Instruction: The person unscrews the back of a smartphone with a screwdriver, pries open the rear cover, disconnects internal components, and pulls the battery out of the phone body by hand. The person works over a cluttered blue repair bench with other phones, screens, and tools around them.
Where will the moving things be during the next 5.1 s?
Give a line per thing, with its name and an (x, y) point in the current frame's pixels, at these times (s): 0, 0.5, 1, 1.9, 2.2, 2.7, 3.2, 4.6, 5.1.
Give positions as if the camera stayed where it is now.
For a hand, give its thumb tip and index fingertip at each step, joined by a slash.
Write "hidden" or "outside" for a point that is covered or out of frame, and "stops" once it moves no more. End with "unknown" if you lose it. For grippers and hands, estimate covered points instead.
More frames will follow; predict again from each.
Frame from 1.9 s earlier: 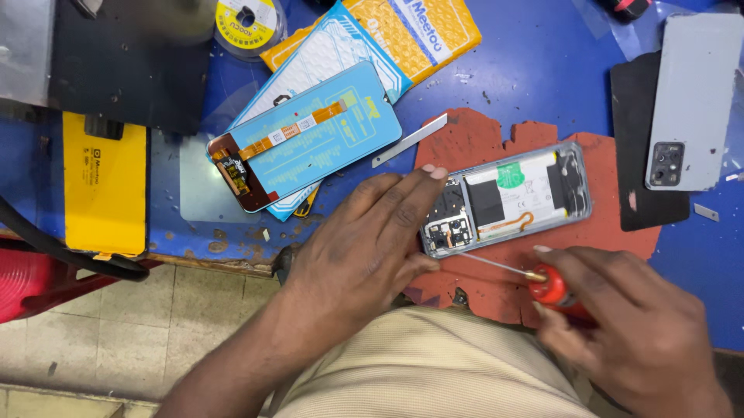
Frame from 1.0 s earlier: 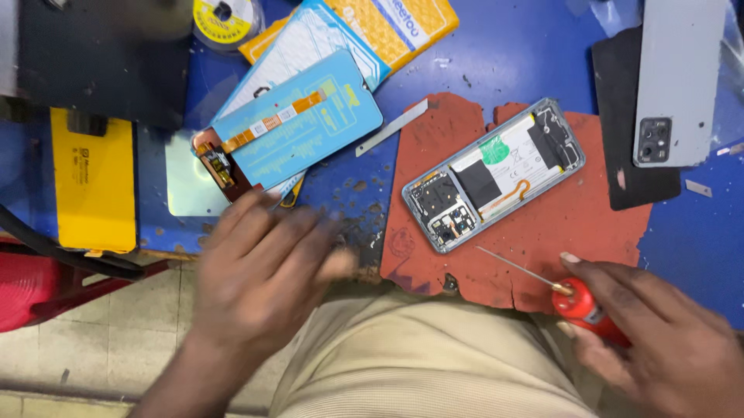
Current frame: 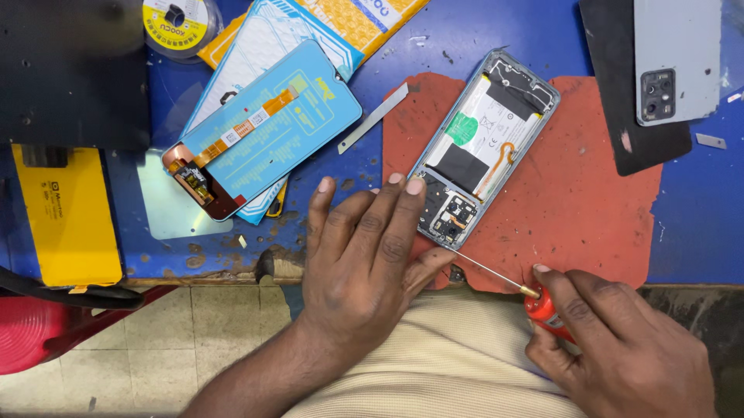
opened smartphone with exposed battery: (484, 149) (475, 162) (476, 173) (474, 190) (476, 186) (476, 185) (477, 179) (485, 179) (485, 181)
red electric glue remover tool: (549, 313) (556, 312) (558, 314) (536, 319) (528, 321) (529, 320) (529, 314) (524, 298) (529, 306)
left hand: (450, 251)/(411, 181) (446, 257)/(410, 193) (445, 262)/(415, 200) (448, 275)/(415, 216) (446, 272)/(411, 218) (452, 270)/(417, 223) (455, 265)/(418, 219) (464, 267)/(428, 212) (463, 266)/(428, 212)
right hand: (538, 329)/(551, 273) (550, 327)/(558, 271) (556, 319)/(555, 273) (533, 332)/(536, 282) (527, 329)/(536, 286) (527, 327)/(534, 282) (528, 322)/(532, 276) (517, 313)/(523, 260) (531, 311)/(533, 266)

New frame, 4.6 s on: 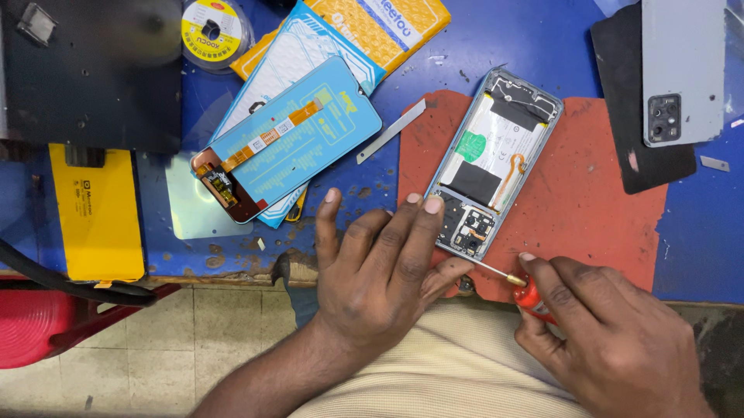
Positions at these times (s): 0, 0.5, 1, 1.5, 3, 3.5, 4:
opened smartphone with exposed battery: (492, 166) (492, 168) (490, 169) (495, 179) (524, 250) (504, 229) (485, 213)
red electric glue remover tool: (534, 298) (540, 308) (560, 316) (588, 308) hidden outside outside
teal precision screwdriver: hidden hidden hidden outside outside (604, 302) (703, 231)
left hand: (470, 261)/(432, 200) (469, 261)/(432, 200) (465, 262)/(427, 202) (461, 277)/(428, 220) (462, 285)/(499, 191) (451, 280)/(475, 175) (440, 272)/(444, 159)
right hand: (526, 314)/(534, 258) (541, 313)/(544, 266) (560, 323)/(559, 269) (567, 322)/(562, 258) outside (548, 316)/(558, 293) (667, 235)/(667, 219)

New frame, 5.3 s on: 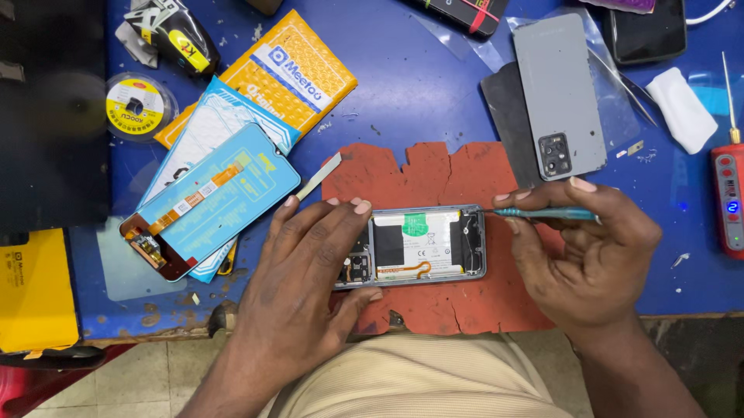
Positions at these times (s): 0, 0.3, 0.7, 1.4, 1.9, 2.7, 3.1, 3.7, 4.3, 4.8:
opened smartphone with exposed battery: (409, 246) (407, 243) (407, 248) (417, 251) (438, 256) (437, 252) (436, 251) (447, 258) (432, 248) (430, 248)
teal precision screwdriver: (542, 214) (522, 212) (504, 209) (516, 212) (511, 209) (512, 204) (514, 203) (551, 216) (496, 208) (495, 209)
left hand: (377, 294)/(362, 208) (374, 295)/(360, 206) (374, 297)/(360, 208) (386, 208)/(410, 163) (451, 223)/(453, 207) (452, 222)/(451, 207) (451, 221)/(449, 206) (459, 216)/(465, 206) (433, 214)/(437, 208) (425, 210)/(434, 208)
right hand: (515, 224)/(573, 180) (508, 221)/(546, 188) (508, 211)/(505, 201) (507, 216)/(503, 197) (519, 196)/(508, 185) (523, 206)/(516, 184) (510, 205)/(516, 179) (543, 207)/(580, 171) (472, 234)/(479, 211) (510, 214)/(488, 195)

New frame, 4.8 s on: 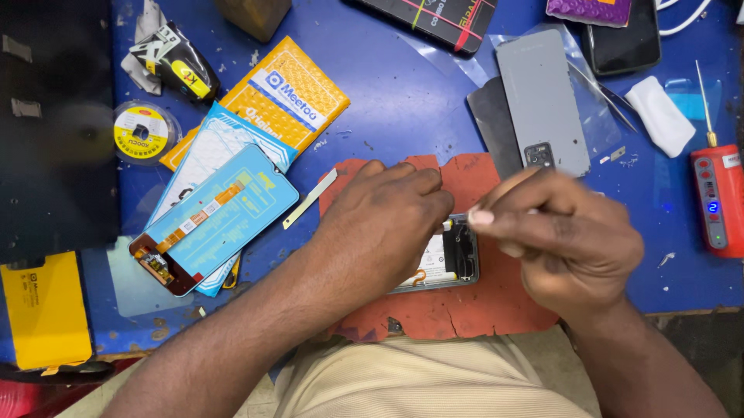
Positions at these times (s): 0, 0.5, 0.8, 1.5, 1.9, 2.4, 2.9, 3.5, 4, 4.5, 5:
teal precision screwdriver: (488, 226) (489, 225) (490, 225) (492, 224) (486, 222) (532, 240) (518, 245) (494, 247) (497, 244) stops
left hand: (424, 224)/(433, 221) (432, 226)/(434, 222) (431, 224)/(434, 221) (428, 224)/(432, 222) (432, 227)/(435, 221) (444, 235)/(450, 225) (421, 225)/(445, 216) (434, 238)/(447, 231) (433, 241)/(450, 230) (432, 240)/(451, 233) (452, 244)/(455, 230)
right hand: (503, 227)/(481, 213) (495, 221)/(477, 213) (501, 228)/(473, 209) (505, 217)/(479, 200) (501, 221)/(489, 196) (522, 233)/(550, 202) (525, 238)/(526, 216) (487, 257)/(484, 256) (534, 246)/(509, 239) (526, 244)/(508, 225) (527, 244)/(527, 216)

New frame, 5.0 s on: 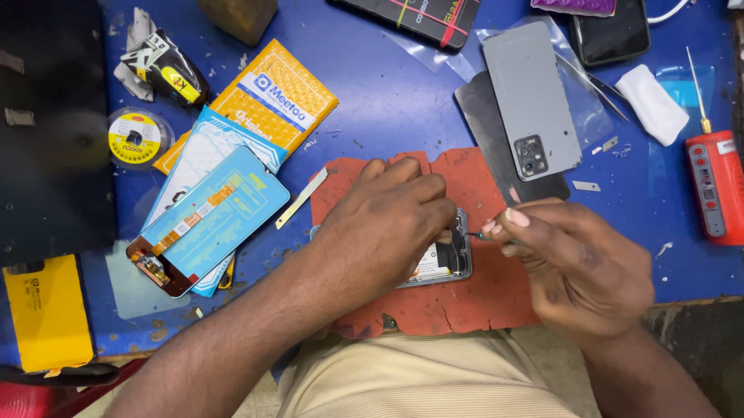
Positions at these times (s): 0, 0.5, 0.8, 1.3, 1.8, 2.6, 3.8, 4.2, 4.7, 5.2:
opened smartphone with exposed battery: (430, 260) (428, 261) (428, 261) (432, 264) (436, 268) (435, 268) (437, 267) (445, 269) (394, 257) (394, 257)
teal precision screwdriver: (488, 237) (529, 257) (516, 258) (487, 257) (490, 266) (480, 254) (482, 257) (482, 265) (516, 285) (508, 300)
left hand: (441, 241)/(444, 227) (441, 231)/(446, 223) (449, 214)/(435, 209) (443, 244)/(445, 235) (435, 252)/(440, 250) (433, 252)/(441, 247) (440, 251)/(443, 246) (449, 269)/(451, 260) (380, 157)/(386, 150) (380, 132)/(383, 131)
right hand: (514, 239)/(510, 211) (524, 251)/(546, 226) (509, 250)/(523, 227) (504, 256)/(510, 240) (474, 287)/(487, 262) (496, 253)/(489, 245) (514, 263)/(499, 246) (511, 273)/(528, 255) (514, 280)/(523, 259) (479, 317)/(486, 318)

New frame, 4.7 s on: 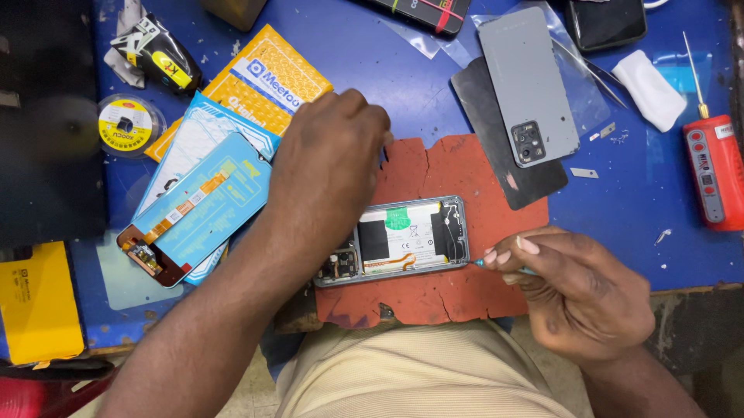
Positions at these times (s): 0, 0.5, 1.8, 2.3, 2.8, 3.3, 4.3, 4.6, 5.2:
opened smartphone with exposed battery: (392, 242) (392, 242) (392, 242) (392, 242) (392, 242) (348, 247) (394, 260) stops
teal precision screwdriver: (514, 269) (506, 284) (485, 271) (483, 275) (484, 273) (488, 273) (490, 274) (493, 276) (485, 291)
left hand: (375, 142)/(382, 135) (376, 118)/(379, 116) (412, 190)/(416, 196) (386, 100)/(388, 91) (378, 90)/(374, 83) (443, 258)/(459, 248) (360, 120)/(375, 105) (388, 112)/(382, 91) (397, 213)/(417, 200)
right hand: (512, 265)/(521, 241) (477, 302)/(484, 301) (487, 281)/(495, 274) (479, 293)/(492, 283) (499, 281)/(494, 275) (508, 266)/(501, 265) (505, 269)/(509, 254) (501, 266)/(507, 250) (464, 311)/(466, 309)

